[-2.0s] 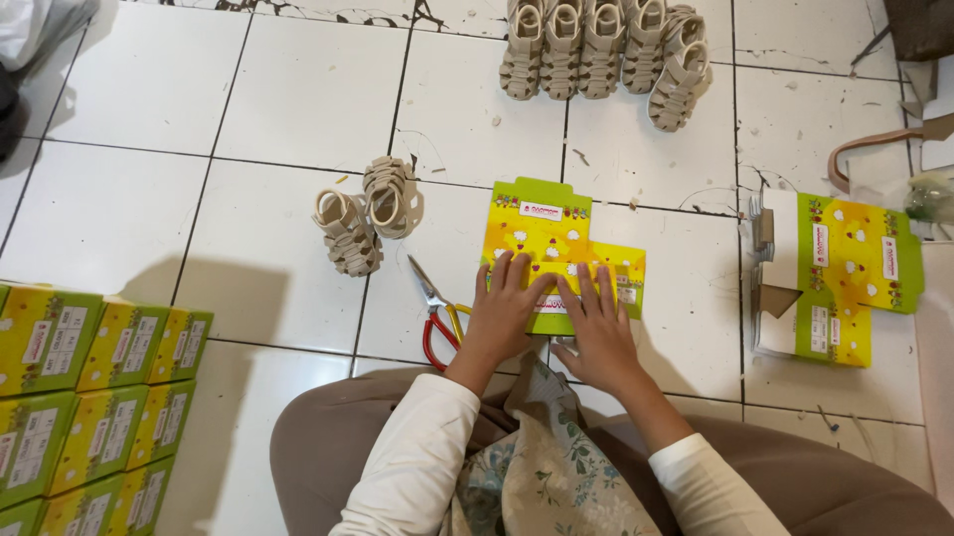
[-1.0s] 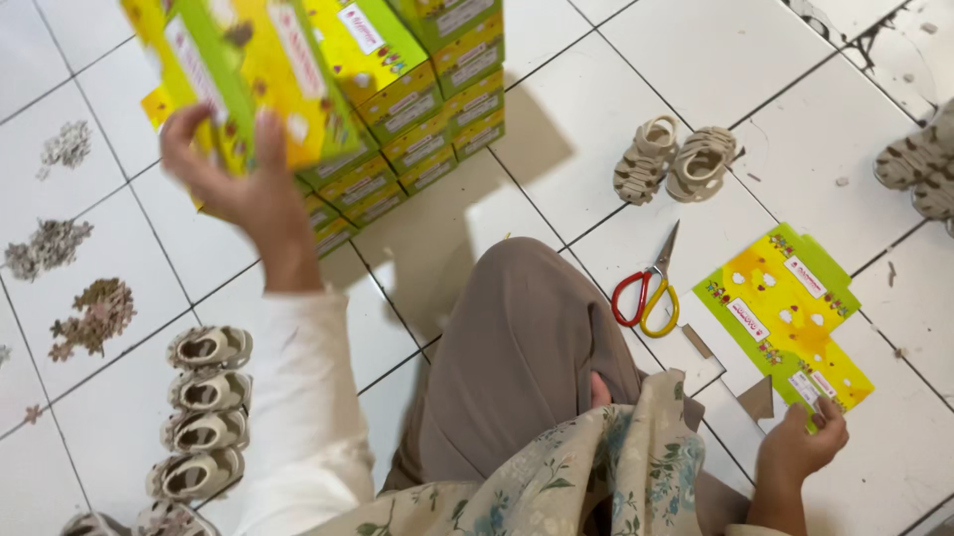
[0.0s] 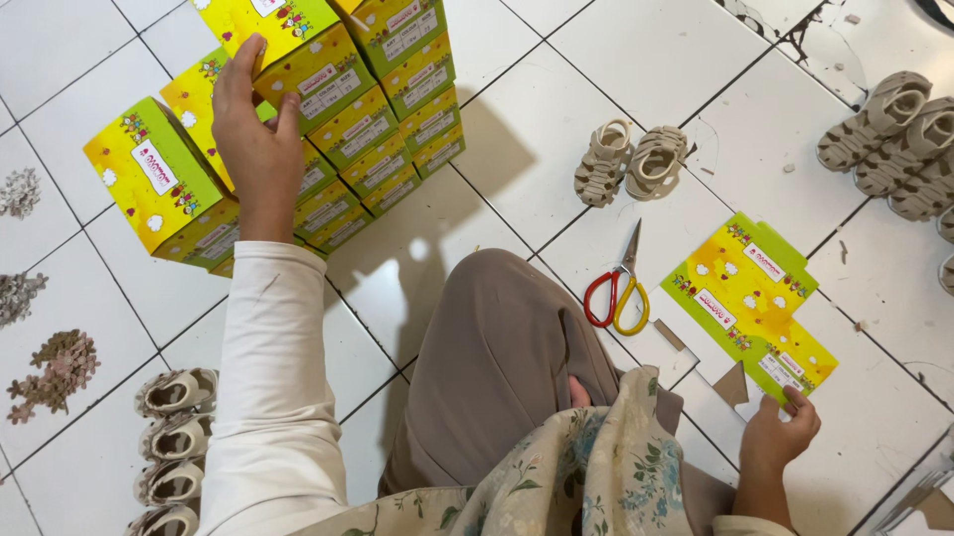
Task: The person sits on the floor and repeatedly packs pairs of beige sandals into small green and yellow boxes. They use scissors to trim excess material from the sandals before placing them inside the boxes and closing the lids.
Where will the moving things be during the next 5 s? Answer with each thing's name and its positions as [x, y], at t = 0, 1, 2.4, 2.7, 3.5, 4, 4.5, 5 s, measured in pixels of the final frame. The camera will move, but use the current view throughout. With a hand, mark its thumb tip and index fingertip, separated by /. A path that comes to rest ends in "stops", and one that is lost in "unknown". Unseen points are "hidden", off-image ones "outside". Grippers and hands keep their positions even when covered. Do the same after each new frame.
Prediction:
green and yellow folding shoe box: [742, 313] [751, 311] [756, 325] [760, 341] [734, 347] [731, 350] [768, 321] [769, 331]
left hand: [292, 96]/[256, 42] [670, 315]/[683, 277] [733, 353]/[733, 245] [716, 314]/[741, 256] [707, 304]/[725, 272] [719, 320]/[720, 278] [705, 343]/[753, 268] [731, 293]/[746, 257]
right hand: [773, 387]/[792, 379] [784, 401]/[806, 400] [743, 287]/[748, 283] [889, 339]/[906, 312] [810, 339]/[782, 338] [753, 358]/[781, 353] [751, 374]/[773, 383] [711, 326]/[714, 336]

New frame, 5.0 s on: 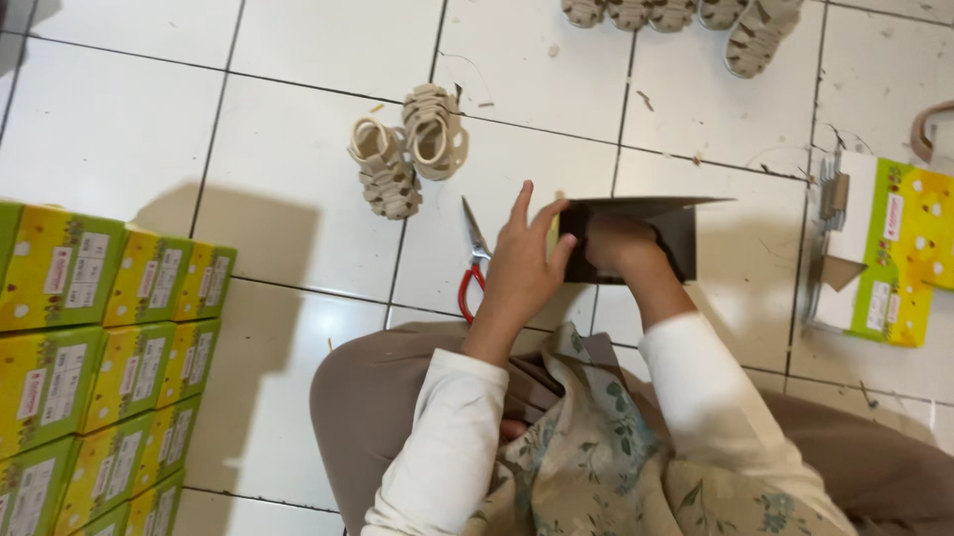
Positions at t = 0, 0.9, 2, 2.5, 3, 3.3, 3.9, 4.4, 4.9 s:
beige sandal: [383, 168] [382, 138] [432, 209] [372, 200] [384, 198] [368, 214] [416, 233] [463, 254] [481, 246]
beige sandal: [431, 131] [431, 131] [431, 131] [431, 131] [482, 160] [438, 175] [495, 191] [537, 223] [549, 212]
left hand: [575, 239]/[565, 195] [300, 206]/[288, 182] [368, 188]/[414, 167] [307, 198]/[341, 164] [315, 187]/[369, 151] [306, 206]/[374, 150] [353, 206]/[418, 158] [402, 217]/[504, 181] [424, 207]/[493, 177]
right hand: [584, 252]/[593, 257] [416, 144]/[413, 124] [470, 239]/[477, 227] [462, 226]/[474, 181] [476, 211]/[468, 197] [501, 251]/[499, 230] [531, 259]/[548, 259] [542, 316]/[540, 310] [567, 280]/[580, 254]

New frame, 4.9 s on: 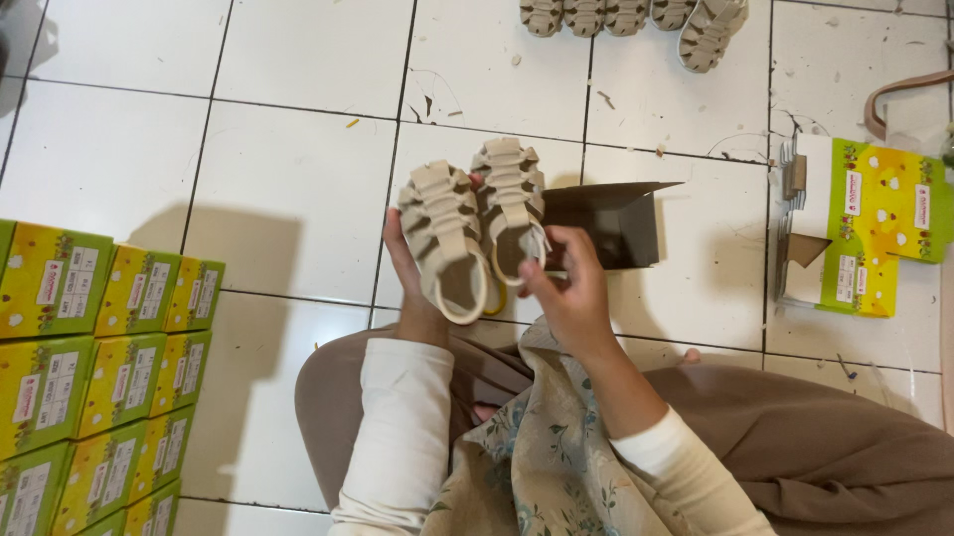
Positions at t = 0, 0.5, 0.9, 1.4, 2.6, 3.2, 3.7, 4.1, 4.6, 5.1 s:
beige sandal: [444, 238] [384, 205] stops
beige sandal: [511, 205] [493, 186] [447, 197] [443, 207] [473, 256] [470, 277] [473, 295] [481, 289] [474, 285] [471, 279]
scissors with red and yellow handles: [495, 298] [495, 298] [495, 298] [454, 285] [512, 266] [507, 303] [509, 295] [501, 284] [502, 280] [553, 316]
left hand: [391, 206]/[455, 175] [472, 228]/[453, 216] [409, 204]/[423, 215] [381, 200]/[410, 213] [437, 217]/[442, 239] [454, 233]/[437, 259] [460, 236]/[446, 271] [465, 226]/[458, 261] [465, 221]/[457, 258] [460, 216]/[450, 256]
right hand: [529, 266]/[541, 241] [502, 230]/[519, 220] [473, 231]/[474, 226] [463, 303]/[475, 265] [616, 283]/[548, 279] [619, 237]/[564, 339] [614, 236]/[569, 335] [599, 224]/[570, 323] [602, 229]/[572, 319] [689, 262]/[600, 358]

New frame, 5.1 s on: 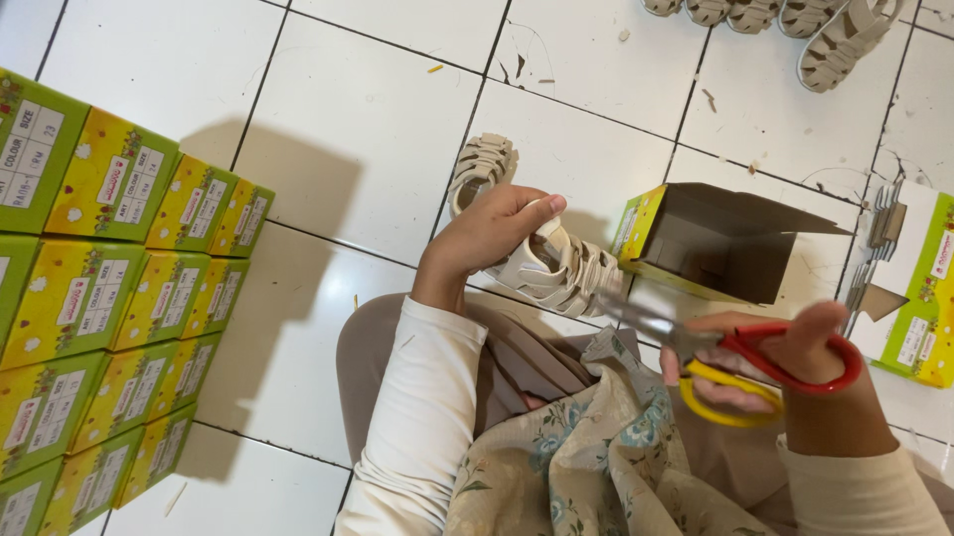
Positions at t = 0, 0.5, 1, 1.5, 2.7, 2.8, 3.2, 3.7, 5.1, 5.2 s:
beige sandal: [481, 171] [481, 171] [481, 171] [481, 171] [481, 171] [481, 171] hidden hidden [522, 173] [528, 168]
beige sandal: [558, 270] [553, 278] [553, 283] [544, 289] [540, 290] [541, 290] [535, 279] [506, 140] [688, 227] [709, 234]
scissors with red and yellow handles: [686, 339] [666, 294] [664, 291] [660, 288] [657, 285] [657, 285] [694, 214] [562, 246] [570, 245] [570, 245]
left hand: [562, 199]/[536, 239] [572, 215]/[543, 246] [571, 215]/[533, 248] [567, 222]/[529, 251] [560, 221]/[520, 250] [561, 220]/[519, 251] [549, 209]/[513, 246] [496, 159]/[499, 136] [494, 172]/[487, 160] [497, 173]/[494, 160]
right hand: [839, 309]/[679, 381] [781, 231]/[668, 342] [775, 237]/[665, 340] [716, 239]/[657, 324] [695, 255]/[666, 318] [692, 258]/[666, 320] [684, 225]/[658, 236] [556, 271]/[575, 251] [699, 251]/[662, 225] [727, 265]/[674, 230]

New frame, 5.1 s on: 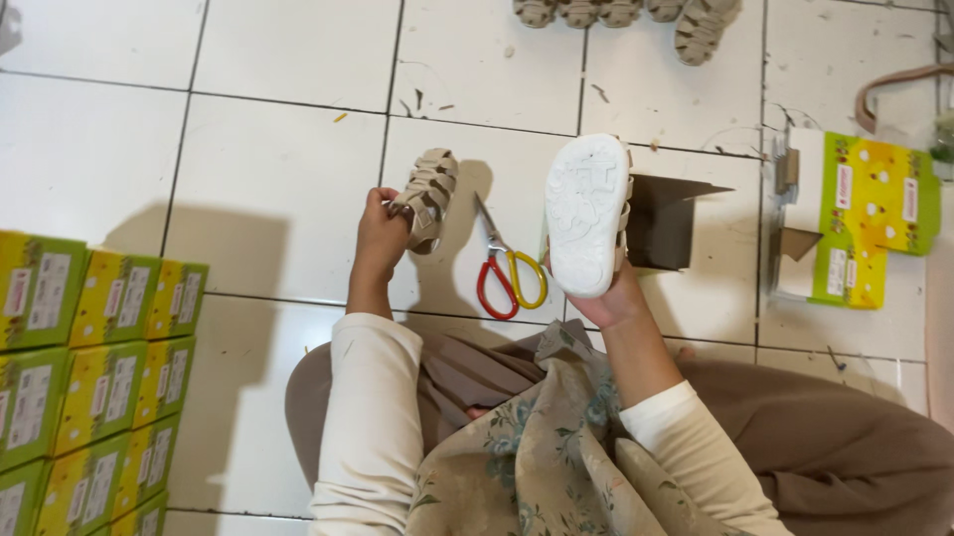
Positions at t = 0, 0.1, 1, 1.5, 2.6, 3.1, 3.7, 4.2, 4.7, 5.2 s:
green and yellow folding shoe box: [644, 223] [644, 223] [614, 221] [611, 230] [623, 226] [607, 235] [604, 238] [603, 248] stops
beige sandal: [426, 198] [429, 192] [593, 313] [596, 310] [640, 235] [634, 228] [615, 252] stops
beige sandal: [587, 214] [606, 217] [609, 225] [600, 224] hidden hidden [620, 224] stops
left hand: [409, 201]/[402, 192] [413, 202]/[407, 190] [574, 298]/[590, 267] [570, 301]/[583, 268] [624, 269]/[610, 203] [571, 278]/[576, 204] [563, 285]/[571, 204] [567, 271]/[567, 215] [553, 255]/[542, 227] [563, 256]/[555, 238]
right hand: [605, 234]/[570, 217] [631, 242]/[581, 220] [644, 213]/[634, 193] [615, 241]/[623, 238] [649, 258]/[619, 218] [642, 265]/[650, 217] [624, 284]/[619, 244] [644, 282]/[615, 252] [664, 266]/[670, 245] [634, 273]/[650, 243]

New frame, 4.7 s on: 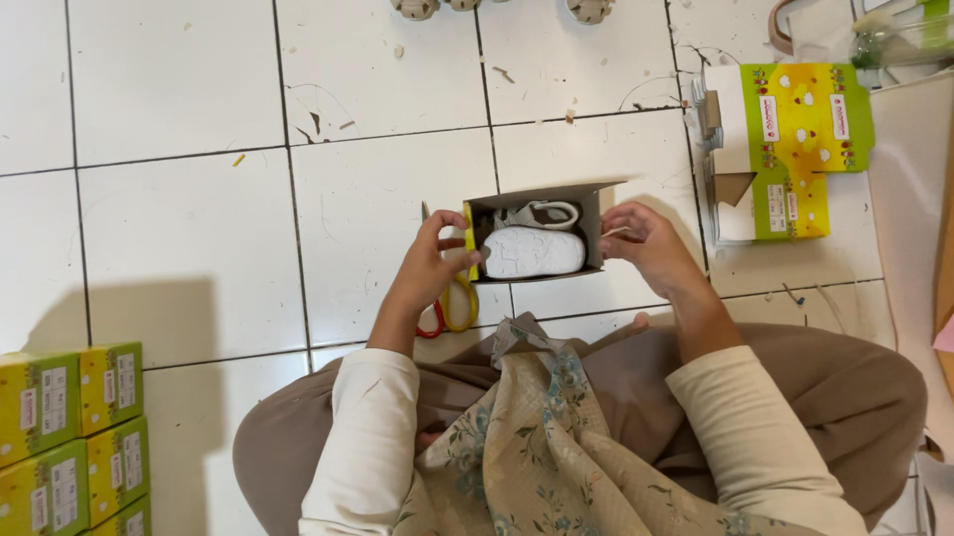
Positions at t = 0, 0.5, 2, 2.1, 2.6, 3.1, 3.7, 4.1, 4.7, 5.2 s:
green and yellow folding shoe box: [534, 234] [530, 236] [534, 240] [540, 239] [539, 238] [544, 236] [546, 236] [545, 236] [485, 172] outside
left hand: [481, 258]/[465, 231] [490, 257]/[479, 239] [504, 255]/[528, 215] [504, 256]/[527, 216] [505, 261]/[522, 220] [492, 257]/[512, 212] [497, 257]/[512, 214] [499, 260]/[512, 214] [480, 246]/[436, 196] outside
right hand: [596, 244]/[598, 220] [569, 256]/[580, 222] [551, 289]/[534, 218] [549, 288]/[534, 220] [547, 286]/[534, 223] [550, 293]/[534, 224] [548, 286]/[535, 223] [548, 286]/[535, 223] [582, 226]/[628, 169] [559, 241]/[581, 193]

